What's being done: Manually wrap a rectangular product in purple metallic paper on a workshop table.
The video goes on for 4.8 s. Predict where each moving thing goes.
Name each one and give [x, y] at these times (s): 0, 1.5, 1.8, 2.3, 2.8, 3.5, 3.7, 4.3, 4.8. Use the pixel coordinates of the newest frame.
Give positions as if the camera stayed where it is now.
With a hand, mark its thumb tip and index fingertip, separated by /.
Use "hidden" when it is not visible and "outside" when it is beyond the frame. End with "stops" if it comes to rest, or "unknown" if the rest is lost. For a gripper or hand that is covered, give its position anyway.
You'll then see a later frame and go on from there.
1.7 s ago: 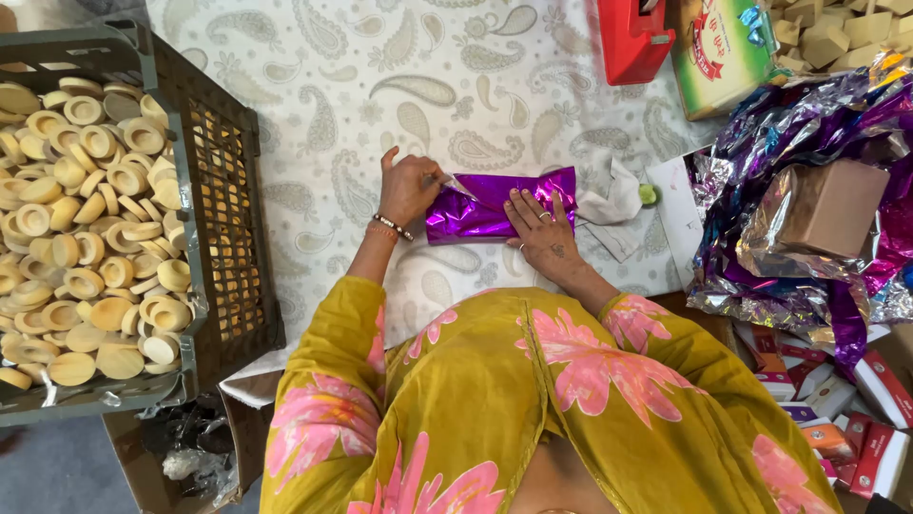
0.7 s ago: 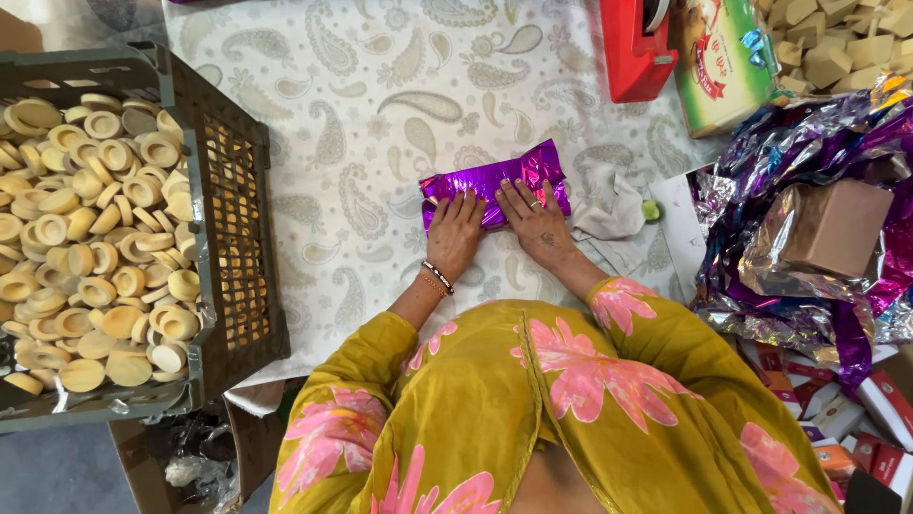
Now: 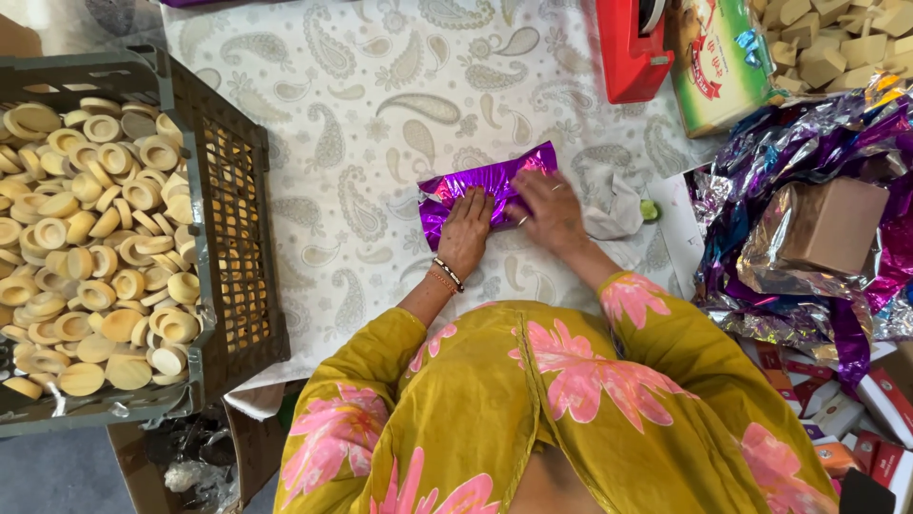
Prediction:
left hand: [480, 224]/[488, 194] [479, 222]/[487, 195] [485, 231]/[480, 203] [473, 204]/[458, 166] [472, 225]/[479, 201] stops
right hand: [505, 217]/[509, 184] [513, 224]/[502, 192] [512, 223]/[502, 193] [507, 226]/[503, 195] [512, 223]/[503, 194] [589, 186]/[588, 175] [625, 148]/[625, 141] [670, 59]/[672, 56] [655, 50]/[654, 57]

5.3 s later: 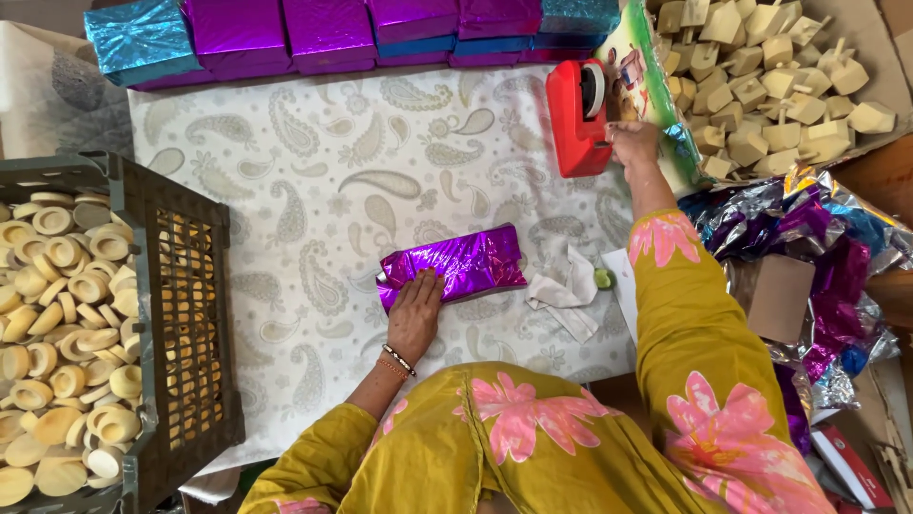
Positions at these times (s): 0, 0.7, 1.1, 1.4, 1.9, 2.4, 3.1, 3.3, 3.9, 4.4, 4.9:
right hand: [608, 127]/[605, 126] [601, 149]/[607, 146] [627, 147]/[615, 158] [619, 135]/[609, 154] [608, 149]/[606, 153] [607, 150]/[607, 152] [602, 148]/[602, 151] [601, 149]/[602, 152] [606, 162]/[606, 166] [526, 226]/[523, 228] [470, 266]/[470, 269]

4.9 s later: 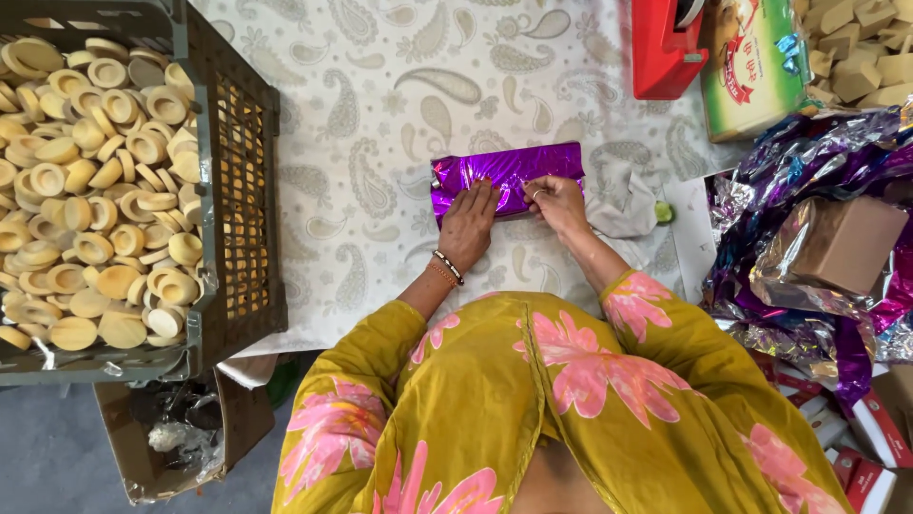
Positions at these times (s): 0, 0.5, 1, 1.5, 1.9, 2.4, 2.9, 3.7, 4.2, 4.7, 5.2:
box wrapped in purple metallic paper: [506, 183] [506, 184] [507, 181] [510, 183] [509, 181] [510, 183] [518, 203] [524, 193] [544, 176] [557, 182] [543, 218]
left hand: [482, 216]/[495, 187] [480, 217]/[494, 188] [481, 218]/[495, 188] [487, 214]/[496, 188] [498, 200]/[501, 167] [496, 166]/[494, 148] [500, 204]/[491, 188] [510, 195]/[489, 173] [520, 197]/[518, 156] [509, 187]/[529, 160] [496, 230]/[518, 200]
right hand: [525, 184]/[524, 189] [518, 185]/[523, 193] [521, 190]/[537, 208] [556, 220]/[566, 236] [547, 239]/[548, 251] [540, 228]/[535, 226] [542, 212]/[540, 206] [552, 197]/[549, 188] [550, 192]/[568, 157] [582, 189]/[601, 169] [549, 239]/[573, 204]

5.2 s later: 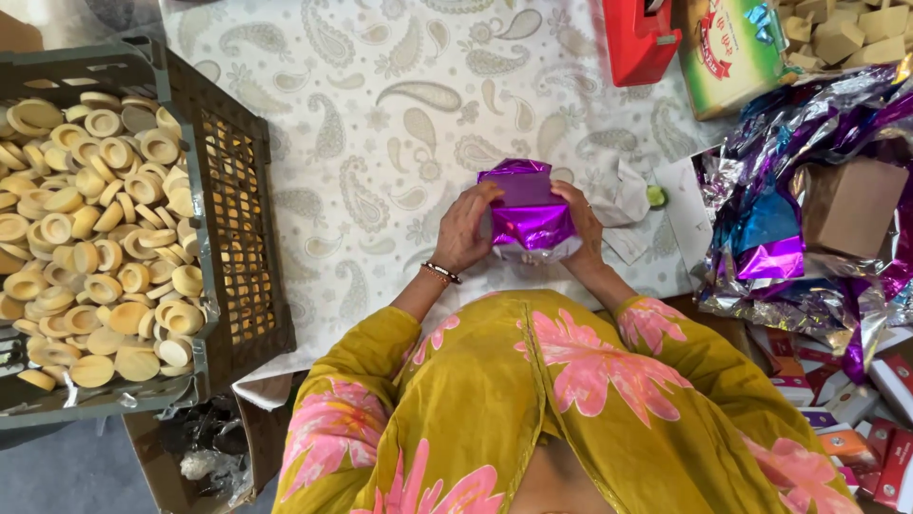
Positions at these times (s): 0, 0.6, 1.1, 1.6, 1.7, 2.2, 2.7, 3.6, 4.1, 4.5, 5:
box wrapped in purple metallic paper: [526, 208] [530, 190] [534, 189] [535, 192] [535, 191] [531, 186] [526, 183] stops
left hand: [482, 226]/[500, 193] [520, 214]/[502, 159] [516, 207]/[531, 169] [516, 206]/[531, 183] [521, 200]/[527, 189] [519, 174]/[517, 168] [526, 210]/[500, 148] [522, 177]/[508, 163] [521, 175]/[505, 170] stops
right hand: [535, 229]/[554, 190] [541, 220]/[557, 162] [535, 213]/[557, 158] [531, 215]/[553, 158] [533, 212]/[553, 157] [528, 201]/[548, 156] [531, 188]/[544, 164] [535, 173]/[543, 166] [540, 196]/[570, 167] [550, 191]/[562, 187] [539, 203]/[567, 187]

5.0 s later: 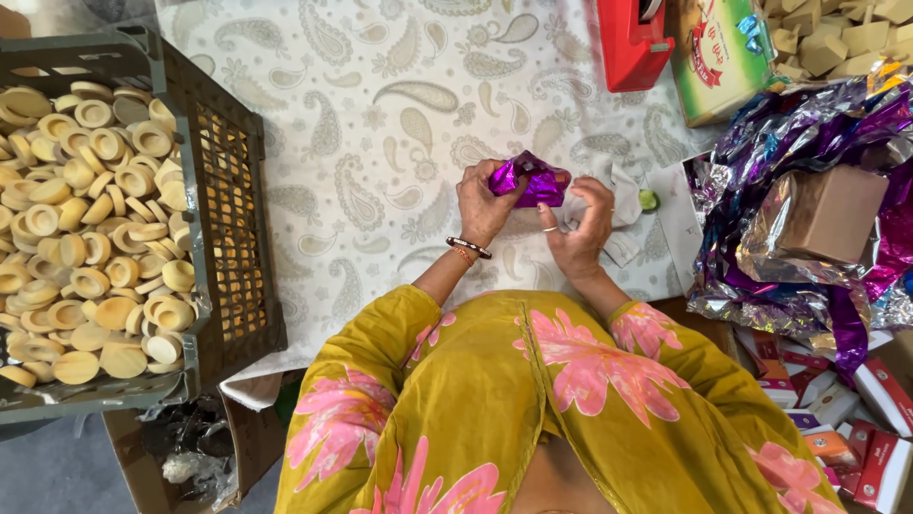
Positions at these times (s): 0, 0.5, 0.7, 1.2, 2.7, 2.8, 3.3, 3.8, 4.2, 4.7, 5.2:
left hand: [523, 180]/[507, 175] [525, 181]/[508, 177] [523, 182]/[508, 177] [523, 182]/[508, 177] [522, 185]/[508, 174] [525, 183]/[509, 173] [528, 185]/[511, 172] [526, 186]/[510, 170] [517, 194]/[495, 177] [523, 189]/[518, 184] [529, 186]/[526, 180]
right hand: [541, 205]/[570, 190] [551, 184]/[572, 171] [564, 180]/[572, 171] [558, 199]/[586, 188] [543, 195]/[546, 187] [542, 196]/[544, 186] [541, 198]/[543, 185] [544, 181]/[551, 160] stops

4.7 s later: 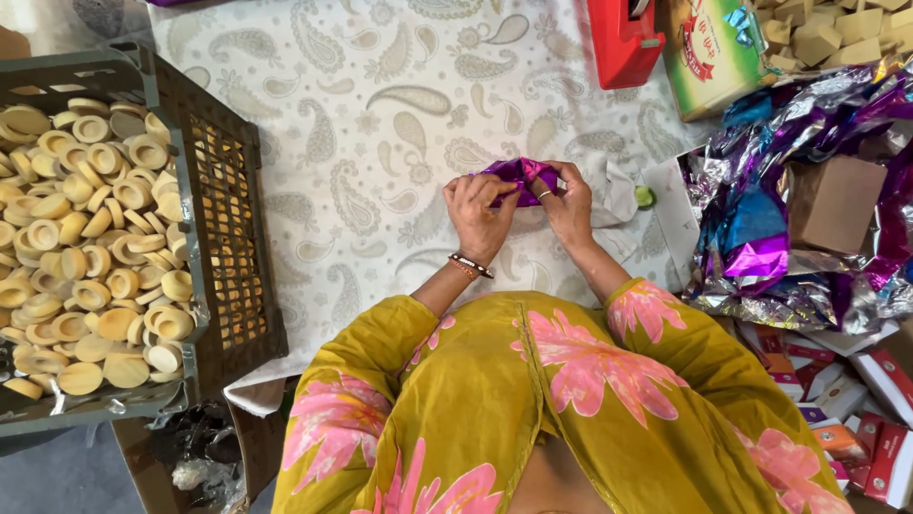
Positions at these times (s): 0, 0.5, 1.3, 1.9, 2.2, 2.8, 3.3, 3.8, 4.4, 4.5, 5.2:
left hand: [517, 192]/[511, 187] [522, 189]/[519, 183] [506, 188]/[506, 163] [512, 191]/[516, 171] [513, 192]/[515, 178] stops
right hand: [534, 181]/[538, 166] [536, 181]/[541, 166] [533, 179]/[539, 165] [537, 187]/[544, 162] [540, 192]/[539, 178] [534, 202]/[536, 185] [539, 197]/[540, 188] [545, 205]/[540, 185] [525, 213]/[533, 181] stops

